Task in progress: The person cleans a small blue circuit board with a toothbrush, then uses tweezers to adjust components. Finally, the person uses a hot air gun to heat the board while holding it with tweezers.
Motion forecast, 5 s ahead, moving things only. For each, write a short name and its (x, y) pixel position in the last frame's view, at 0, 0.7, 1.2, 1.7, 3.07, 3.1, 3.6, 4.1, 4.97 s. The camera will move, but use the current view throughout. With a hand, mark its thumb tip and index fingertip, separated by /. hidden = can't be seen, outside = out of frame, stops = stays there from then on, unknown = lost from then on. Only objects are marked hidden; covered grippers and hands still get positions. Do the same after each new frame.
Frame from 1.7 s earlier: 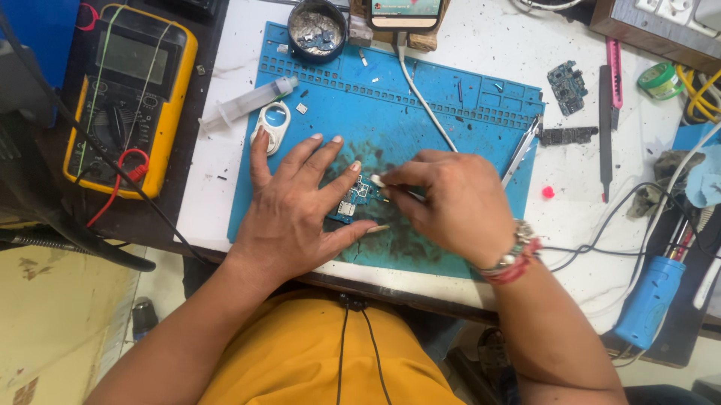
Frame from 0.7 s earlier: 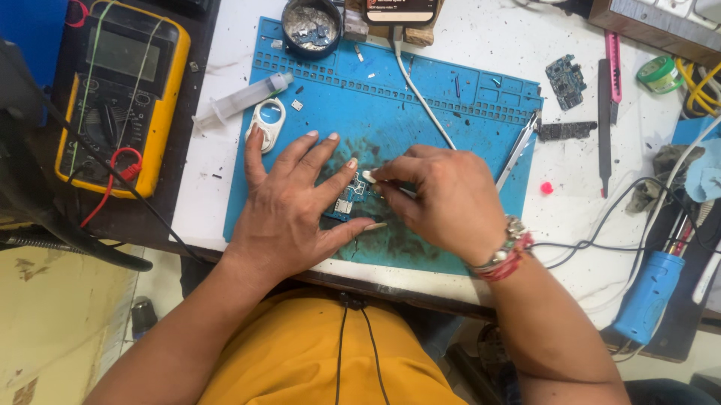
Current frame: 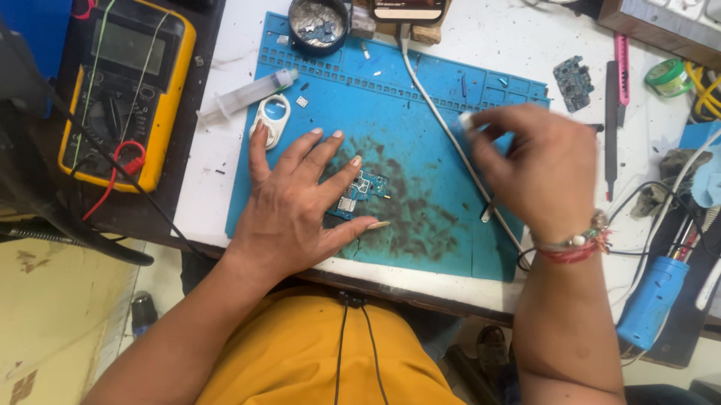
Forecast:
small blue circuit board: (358, 191) (360, 192) (340, 196) (340, 196) (364, 184) stops
white toothbrush with dark bristles: (467, 121) (576, 136) stops
metal tweezers: (488, 210) (486, 189) (464, 146) (474, 144) (453, 138) stops
left hand: (375, 226)/(353, 165) (376, 227)/(351, 152) outside outside (372, 227)/(369, 191) stops
right hand: (475, 131)/(472, 121) (501, 140)/(509, 134) (501, 99)/(488, 94) (461, 114)/(485, 84) (398, 166)/(404, 163) stops

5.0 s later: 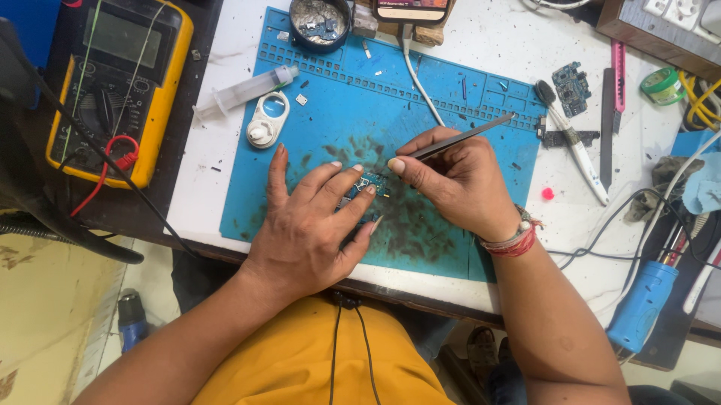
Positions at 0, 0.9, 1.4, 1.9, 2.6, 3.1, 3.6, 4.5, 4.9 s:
right hand: (397, 166)/(402, 161) (397, 167)/(402, 163) (398, 167)/(403, 164) (408, 149)/(417, 149) (402, 154)/(407, 154) stops

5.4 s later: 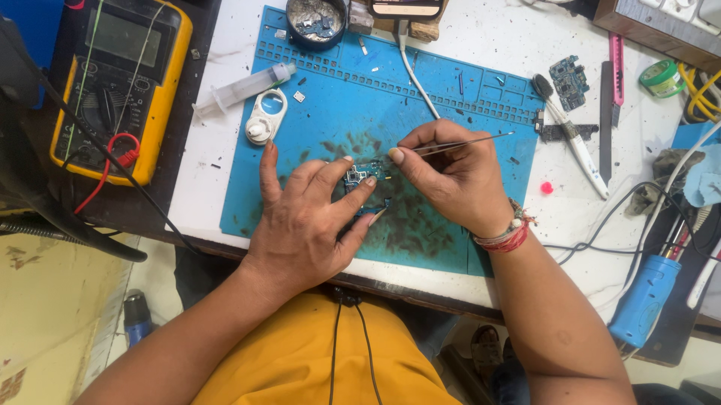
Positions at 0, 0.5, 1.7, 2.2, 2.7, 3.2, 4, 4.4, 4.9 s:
metal tweezers: (449, 145) (446, 147) (448, 146) (448, 147) (449, 146) (449, 146) (453, 146) (437, 169) (453, 162)
left hand: (371, 222)/(367, 187) (371, 221)/(368, 186) (370, 222)/(368, 186) (370, 223)/(369, 187) (371, 222)/(369, 187) (372, 222)/(368, 187) (370, 223)/(368, 178) (365, 217)/(354, 199) (353, 222)/(335, 220)
right hand: (398, 155)/(403, 152) (395, 158)/(401, 153) (397, 157)/(403, 153) (396, 158)/(402, 154) (396, 158)/(402, 154) (397, 158)/(403, 154) (400, 156)/(407, 153) (383, 189)/(390, 180) (399, 170)/(405, 165)

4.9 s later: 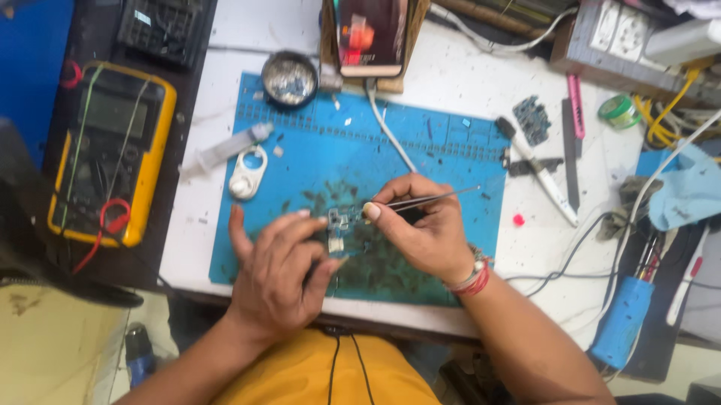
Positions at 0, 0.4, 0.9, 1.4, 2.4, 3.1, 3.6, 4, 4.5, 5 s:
small blue circuit board: (341, 227) (342, 245) (341, 241) (347, 237) (348, 235) (350, 232) stops
metal tweezers: (419, 201) (405, 227) (397, 202) (459, 250) hidden (447, 247) (423, 249) (422, 250) (413, 246) (412, 245)
left hand: (334, 260)/(318, 259) (340, 280)/(328, 244) (343, 276)/(328, 238) (346, 276)/(334, 237) (345, 271)/(335, 234) (345, 268)/(343, 229) stops
right hand: (372, 211)/(377, 206) (365, 221)/(371, 217) (361, 198)/(367, 194) (496, 249)/(459, 263) outside/(657, 386) (425, 236)/(415, 227) (391, 233)/(396, 218) (385, 229)/(391, 220) (380, 226)/(385, 219) (378, 226)/(385, 216)

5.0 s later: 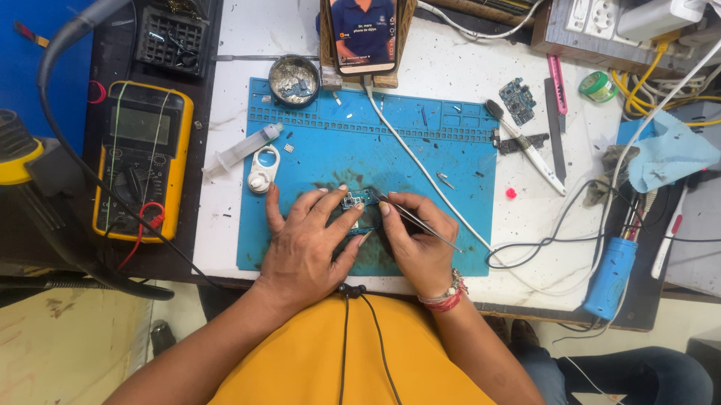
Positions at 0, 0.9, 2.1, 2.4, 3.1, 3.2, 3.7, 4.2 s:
metal tweezers: (418, 222) (422, 236) (418, 231) (434, 207) (427, 198) stops
left hand: (360, 242)/(357, 210) (360, 243)/(353, 221) (355, 243)/(354, 236) (361, 247)/(355, 219) (359, 242)/(356, 216) stops
right hand: (386, 206)/(391, 197) (383, 223)/(391, 215) (386, 237)/(396, 228) (404, 204)/(408, 200) (396, 192)/(399, 193) stops

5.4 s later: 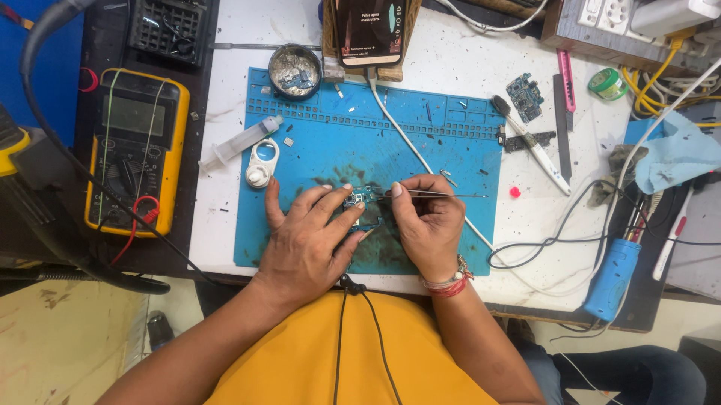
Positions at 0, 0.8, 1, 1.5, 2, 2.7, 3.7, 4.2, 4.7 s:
metal tweezers: (429, 195) (429, 195) (429, 195) (427, 195) (427, 196) (428, 200) (412, 224) (411, 228) (410, 231)
right hand: (399, 188)/(402, 188) (398, 188)/(401, 187) (397, 188)/(401, 187) (396, 189)/(399, 188) (396, 189)/(399, 188) (394, 189)/(400, 178) (385, 205)/(395, 199) (380, 207)/(390, 200) (381, 208)/(389, 202)

